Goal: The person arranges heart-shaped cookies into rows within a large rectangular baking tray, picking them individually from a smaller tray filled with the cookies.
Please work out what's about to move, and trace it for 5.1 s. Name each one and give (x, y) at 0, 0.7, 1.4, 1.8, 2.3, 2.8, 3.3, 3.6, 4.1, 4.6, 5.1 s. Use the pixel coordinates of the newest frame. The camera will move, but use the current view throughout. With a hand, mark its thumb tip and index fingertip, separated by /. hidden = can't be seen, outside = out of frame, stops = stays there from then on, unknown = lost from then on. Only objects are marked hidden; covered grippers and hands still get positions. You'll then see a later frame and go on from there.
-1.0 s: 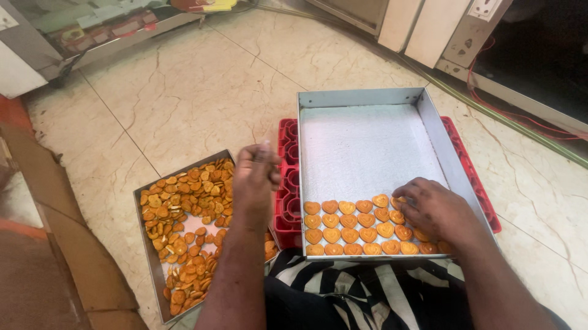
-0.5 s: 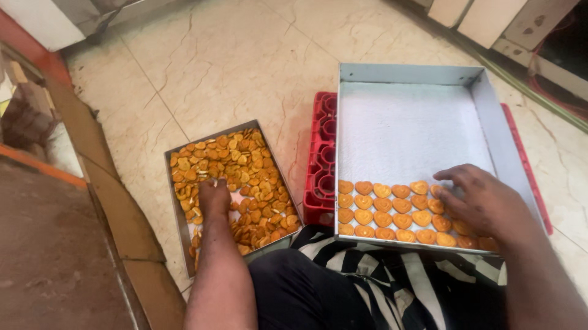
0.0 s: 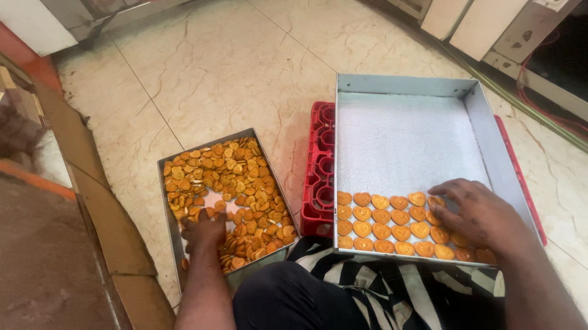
heart-shaped cookie: hidden hidden (219, 168) (493, 196) (448, 198) (454, 204) (455, 204) (455, 205) (454, 207) (457, 208) (459, 208)
heart-shaped cookie: hidden hidden hidden (458, 177) hidden hidden hidden hidden (414, 203) (436, 188) (463, 185)
left hand: (224, 211)/(202, 210) (223, 222)/(217, 226) (210, 157)/(212, 162) (504, 178)/(478, 182) (445, 178)/(436, 193) (432, 174)/(423, 183) (433, 173)/(424, 181) (432, 173)/(423, 181) (426, 185)/(418, 174) (453, 189)/(444, 184) (460, 188)/(431, 177)
right hand: (434, 209)/(437, 196) (435, 203)/(437, 193) (432, 201)/(432, 195) (479, 200)/(472, 184) (452, 200)/(443, 186) (456, 204)/(454, 196) (448, 210)/(443, 199) (448, 214)/(443, 201) (447, 212)/(446, 200) (445, 204)/(442, 183) (465, 192)/(457, 184)

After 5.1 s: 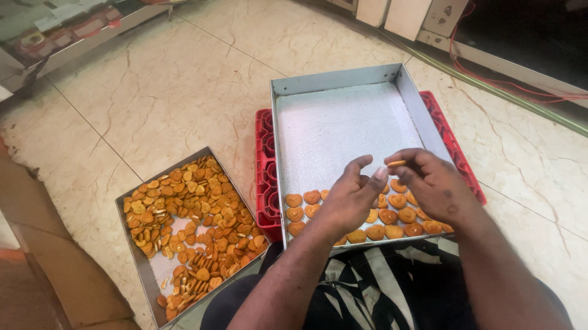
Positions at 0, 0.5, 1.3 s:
heart-shaped cookie: (396, 163) (403, 172) (414, 184)
left hand: (383, 169)/(367, 161) (376, 163)/(362, 163) (368, 159)/(362, 165)
right hand: (397, 170)/(392, 163) (417, 168)/(413, 168) (420, 180)/(412, 177)

